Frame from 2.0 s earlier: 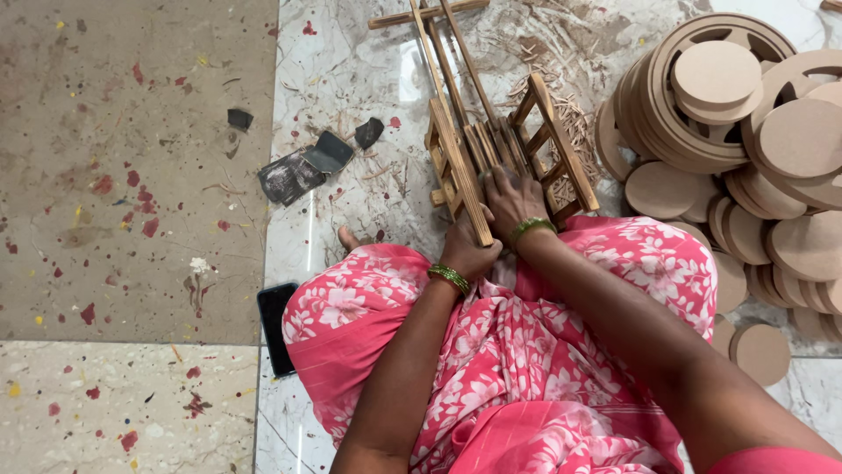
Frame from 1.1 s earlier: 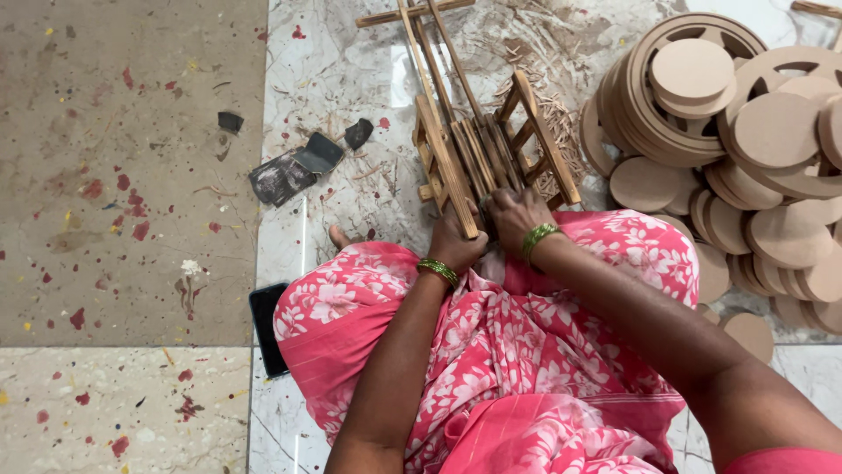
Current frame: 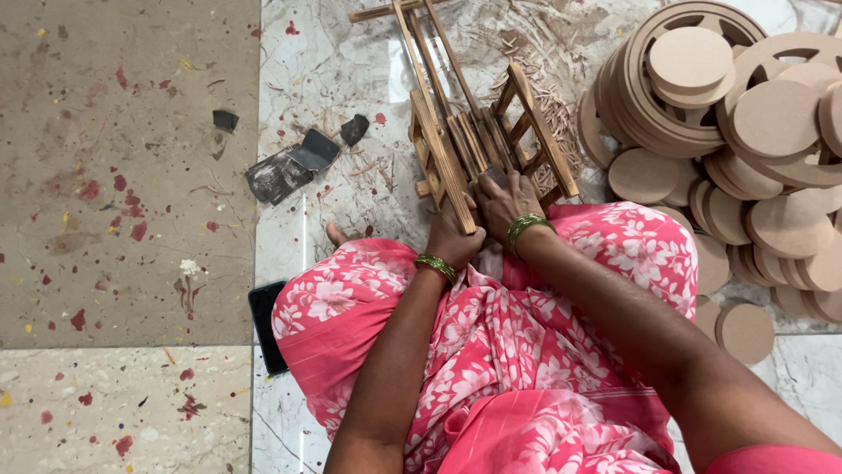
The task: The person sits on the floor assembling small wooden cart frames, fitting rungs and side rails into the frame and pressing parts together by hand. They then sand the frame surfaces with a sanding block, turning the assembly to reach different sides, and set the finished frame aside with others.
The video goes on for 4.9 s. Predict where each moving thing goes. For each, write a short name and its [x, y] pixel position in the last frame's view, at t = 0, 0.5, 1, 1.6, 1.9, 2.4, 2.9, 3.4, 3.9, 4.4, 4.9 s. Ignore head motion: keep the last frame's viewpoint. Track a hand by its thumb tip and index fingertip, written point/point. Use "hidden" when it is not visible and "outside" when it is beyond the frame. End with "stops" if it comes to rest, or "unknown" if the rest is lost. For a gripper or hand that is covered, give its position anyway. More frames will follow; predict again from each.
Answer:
wooden toy cart frame: [476, 133] [466, 132] [458, 122] [457, 121] [462, 118] [464, 119] [463, 119] [466, 118] [455, 102] [439, 107] [449, 106]
small sanding block: [493, 178] [487, 176] [467, 156] [470, 140] [481, 153] [482, 152] [481, 182] [477, 197] [465, 175] [465, 176] hidden
left hand: [481, 226]/[471, 206] [472, 225]/[461, 205] [464, 215]/[454, 195] [471, 217]/[460, 196] [477, 215]/[466, 192] [477, 213]/[466, 193] [472, 211]/[462, 189] [457, 197]/[443, 179] [422, 157]/[426, 144] [429, 166]/[411, 150] [450, 173]/[415, 154]
right hand: [487, 210]/[475, 182] [484, 206]/[471, 188] [477, 173]/[455, 153] [461, 185]/[454, 147] [466, 183]/[463, 157] [467, 186]/[468, 158] [492, 196]/[476, 182] [491, 227]/[468, 194] [482, 207]/[458, 178] [484, 212]/[455, 182] [464, 212]/[446, 183]

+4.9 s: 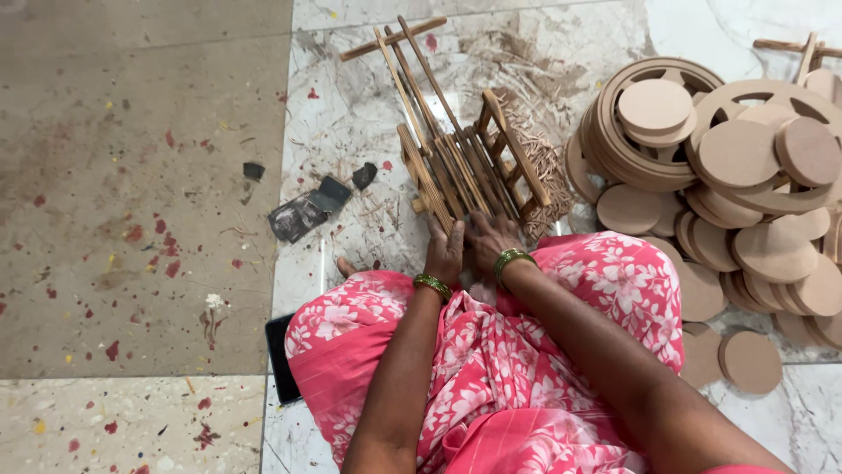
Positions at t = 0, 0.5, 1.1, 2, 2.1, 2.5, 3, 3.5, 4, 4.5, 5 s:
wooden toy cart frame: [459, 158] [453, 167] [442, 163] [454, 158] [455, 156] [450, 157] [446, 164] [445, 167] [443, 168] [447, 165] [448, 162]
left hand: [461, 218]/[429, 201] [458, 219]/[430, 217] [433, 198]/[422, 200] [450, 199]/[440, 197] [443, 197]/[438, 196] [439, 196]/[443, 207] [437, 203]/[443, 207] [435, 203]/[449, 223] [433, 206]/[441, 216] [439, 205]/[445, 214] [442, 204]/[447, 211]
right hand: [476, 254]/[459, 226] [479, 267]/[467, 237] [494, 229]/[459, 208] [473, 245]/[458, 210] [465, 263]/[462, 234] [475, 248]/[459, 221] [494, 252]/[473, 236] [501, 231]/[479, 213] [507, 229]/[489, 206] [499, 232]/[480, 212] [509, 225]/[488, 215]

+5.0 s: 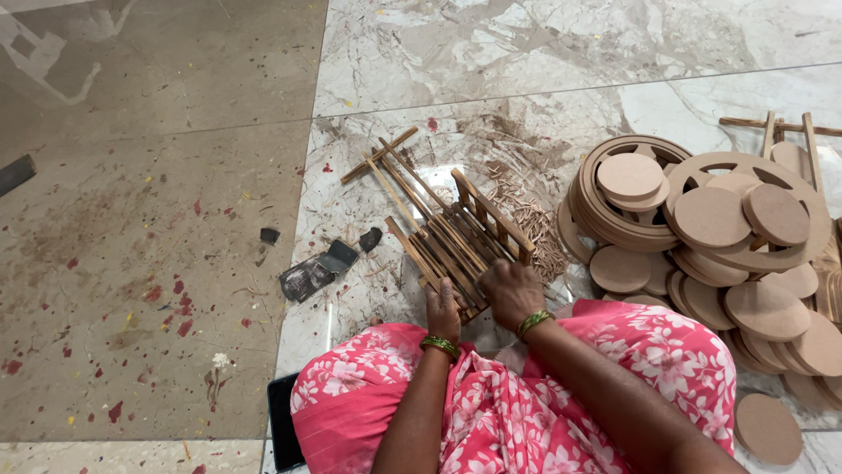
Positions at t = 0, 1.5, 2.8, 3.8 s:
small sanding block: hidden [487, 295] [478, 303] [508, 288]
left hand: [444, 273]/[449, 280] [442, 277]/[447, 282] [449, 281]/[448, 281] [463, 294]/[445, 279]
right hand: [510, 293]/[490, 284] [499, 322]/[482, 301] [492, 315]/[476, 306] [516, 308]/[498, 298]

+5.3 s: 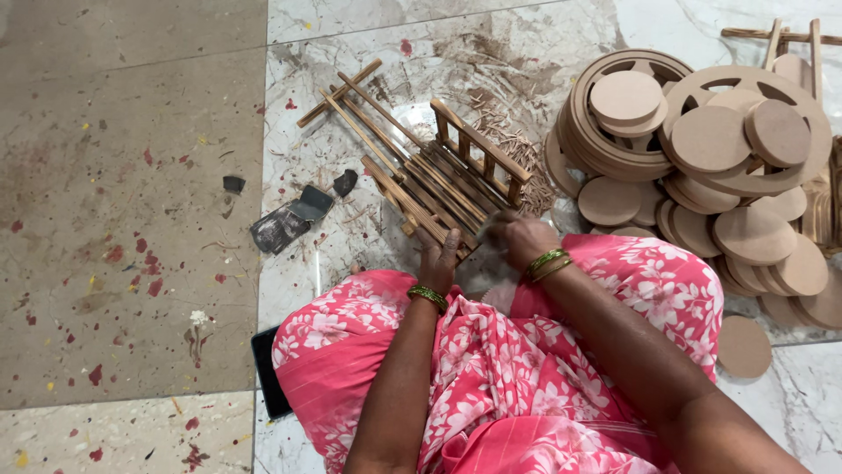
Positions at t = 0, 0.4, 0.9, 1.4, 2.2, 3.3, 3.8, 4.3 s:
small sanding block: [488, 229] [485, 227] [494, 218] [491, 222] [486, 227] [517, 227] [527, 211] [465, 217]
left hand: [453, 231]/[435, 216] [453, 229]/[434, 215] [465, 234]/[423, 211] [459, 237]/[447, 224] [461, 240]/[452, 229] [454, 243]/[444, 231] [390, 236]/[347, 239] [445, 229]/[379, 225]
right hand: [499, 249]/[484, 234] [500, 253]/[487, 231] [499, 247]/[490, 224] [488, 253]/[475, 236] [500, 248]/[492, 228] [521, 243]/[516, 219] [533, 231]/[530, 200] [476, 233]/[465, 215]

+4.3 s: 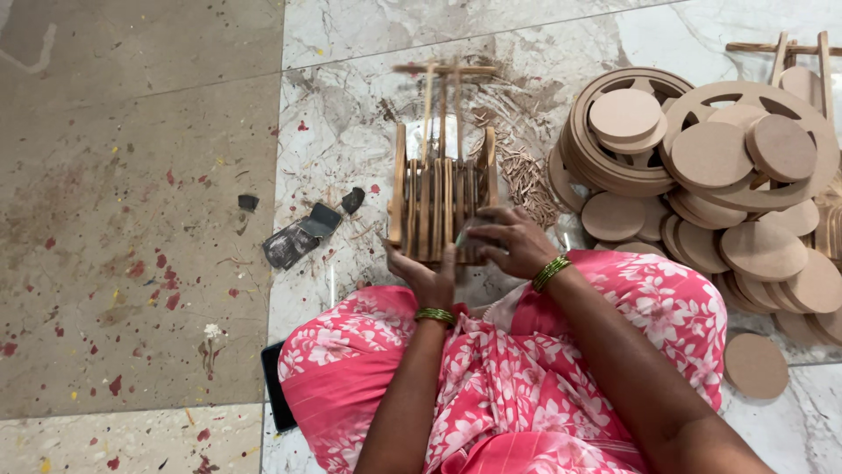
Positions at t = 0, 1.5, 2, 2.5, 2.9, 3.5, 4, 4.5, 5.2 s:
small sanding block: [470, 234] [447, 226] [457, 212] [463, 201] [457, 213] [488, 185] [487, 185] [493, 180] [515, 172]
left hand: [450, 246]/[386, 242] [456, 257]/[452, 241] [458, 257]/[454, 240] [457, 254]/[451, 234] [460, 254]/[451, 237] [453, 256]/[449, 237] [449, 258]/[450, 239] [451, 257]/[446, 243] [458, 250]/[442, 225]
right hand: [481, 250]/[469, 232] [468, 249]/[446, 226] [463, 241]/[449, 213] [467, 225]/[454, 191] [467, 238]/[455, 208] [488, 215]/[480, 180] [486, 211]/[481, 174] [495, 204]/[491, 164] [504, 197]/[524, 145]

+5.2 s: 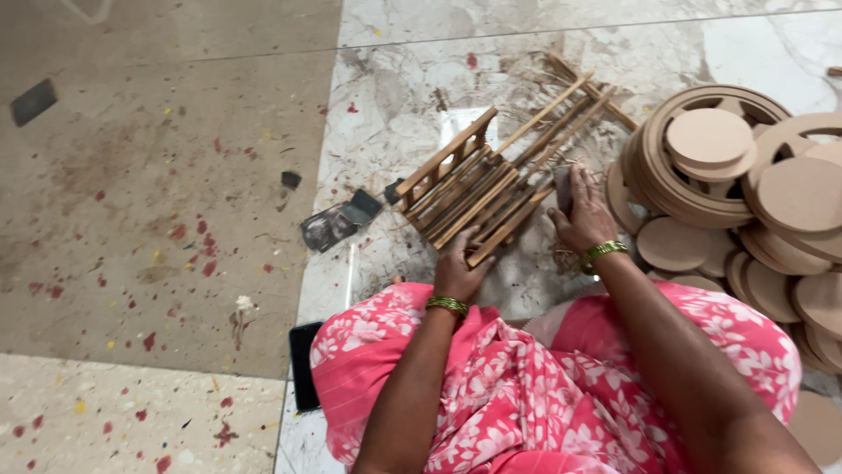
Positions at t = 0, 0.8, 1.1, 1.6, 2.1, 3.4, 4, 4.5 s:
wooden toy cart frame: [482, 182] [482, 182] [481, 181] [479, 181] [475, 178] [499, 181] [495, 178] [501, 185]
small sanding block: [563, 186] [569, 186] [567, 185] [565, 187] [574, 181] [512, 227] [464, 286] [483, 246]
left hand: [492, 258]/[478, 230] [502, 254]/[493, 238] [503, 254]/[493, 237] [499, 252]/[490, 234] [472, 234]/[468, 224] [405, 220]/[418, 225] [412, 223]/[424, 224] [410, 227]/[422, 230]
right hand: [547, 209]/[577, 158] [551, 208]/[581, 162] [549, 208]/[578, 165] [547, 209]/[574, 165] [555, 200]/[587, 159] [514, 252]/[507, 220] [484, 300]/[462, 276] [494, 284]/[478, 251]

